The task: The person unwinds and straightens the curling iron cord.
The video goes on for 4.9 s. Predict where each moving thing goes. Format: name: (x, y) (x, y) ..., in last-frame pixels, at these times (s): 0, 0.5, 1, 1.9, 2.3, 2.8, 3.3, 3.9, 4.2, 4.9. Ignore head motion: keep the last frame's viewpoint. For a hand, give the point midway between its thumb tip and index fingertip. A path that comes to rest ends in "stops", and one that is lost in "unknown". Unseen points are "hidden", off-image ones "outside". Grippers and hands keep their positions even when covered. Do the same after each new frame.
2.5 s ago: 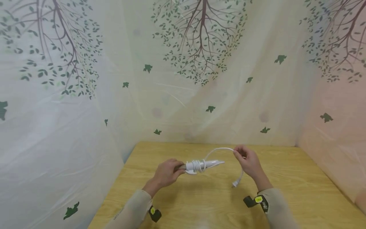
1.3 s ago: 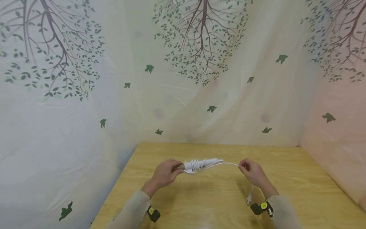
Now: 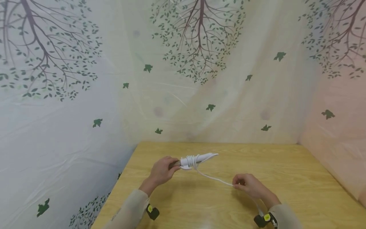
white curling iron with cord: (193, 161) (193, 162) (191, 162) (190, 164) (190, 165) (193, 167) (193, 169) (195, 171) (196, 172) (195, 168)
left hand: (181, 165) (181, 166) (179, 166) (178, 168) (179, 169) (181, 171) (181, 173) (183, 175) (184, 175) (183, 171)
right hand: (233, 185) (235, 190) (235, 185) (237, 170) (238, 161) (242, 146) (247, 143) (248, 149) (249, 155) (247, 165)

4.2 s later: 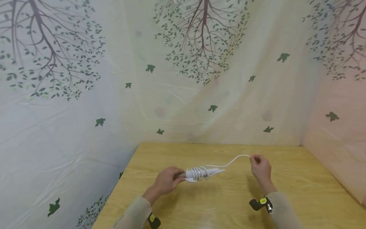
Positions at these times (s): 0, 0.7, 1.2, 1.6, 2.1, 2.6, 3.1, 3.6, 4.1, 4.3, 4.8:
white curling iron with cord: (198, 173) (197, 169) (197, 165) (195, 161) (196, 160) (196, 160) (197, 159) (198, 159) stops
left hand: (186, 176) (185, 173) (184, 169) (183, 165) (183, 165) (183, 165) (184, 164) (186, 162) (188, 162) stops
right hand: (252, 157) (250, 167) (249, 171) (249, 173) (250, 174) (240, 164) (221, 168) (207, 177) (200, 177) (195, 177) (189, 178)

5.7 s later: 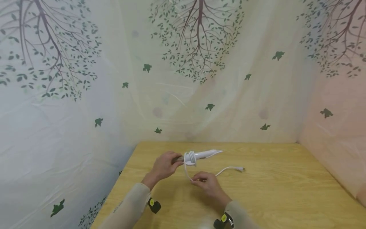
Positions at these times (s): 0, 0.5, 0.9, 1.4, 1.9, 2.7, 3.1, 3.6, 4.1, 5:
white curling iron with cord: (196, 157) (193, 159) (193, 160) (194, 162) (195, 164) (195, 167) (196, 167) (194, 166) (191, 163) (186, 160)
left hand: (184, 160) (181, 163) (181, 164) (182, 165) (182, 167) (183, 170) (183, 170) (181, 169) (179, 167) (174, 165)
right hand: (192, 182) (200, 180) (208, 171) (214, 156) (220, 146) (230, 149) (233, 157) (235, 166) (235, 171) (236, 182)

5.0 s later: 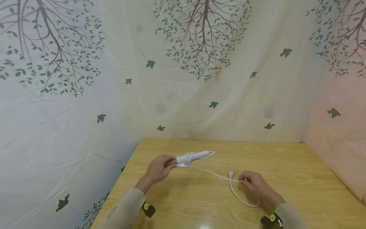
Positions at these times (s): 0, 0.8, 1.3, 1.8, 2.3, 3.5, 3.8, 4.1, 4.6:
white curling iron with cord: (189, 158) (186, 160) (186, 161) (187, 164) (188, 166) (190, 171) stops
left hand: (177, 163) (173, 165) (174, 165) (175, 168) (176, 171) (178, 174) stops
right hand: (239, 182) (245, 186) (252, 181) (253, 163) (257, 148) (266, 139) (267, 146) (267, 154) (266, 164)

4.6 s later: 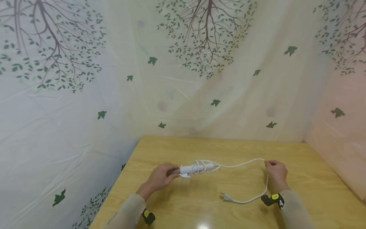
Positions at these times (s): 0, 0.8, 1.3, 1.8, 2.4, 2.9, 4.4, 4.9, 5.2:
right hand: (267, 162) (264, 168) (263, 167) (265, 167) (251, 158) (235, 161) (228, 172) (227, 187) (230, 191)

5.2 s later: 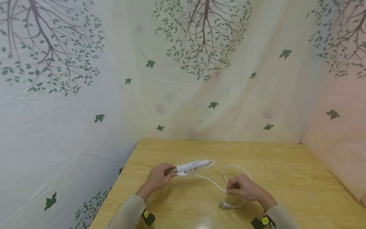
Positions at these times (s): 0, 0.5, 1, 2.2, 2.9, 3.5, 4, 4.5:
white curling iron with cord: (189, 167) (189, 167) (189, 169) (191, 172) (192, 174) (193, 175) (194, 174) (193, 172)
left hand: (177, 172) (177, 171) (177, 173) (179, 176) stops
right hand: (228, 193) (232, 197) (237, 183) (246, 153) (260, 129) (261, 133) (256, 144) (248, 155)

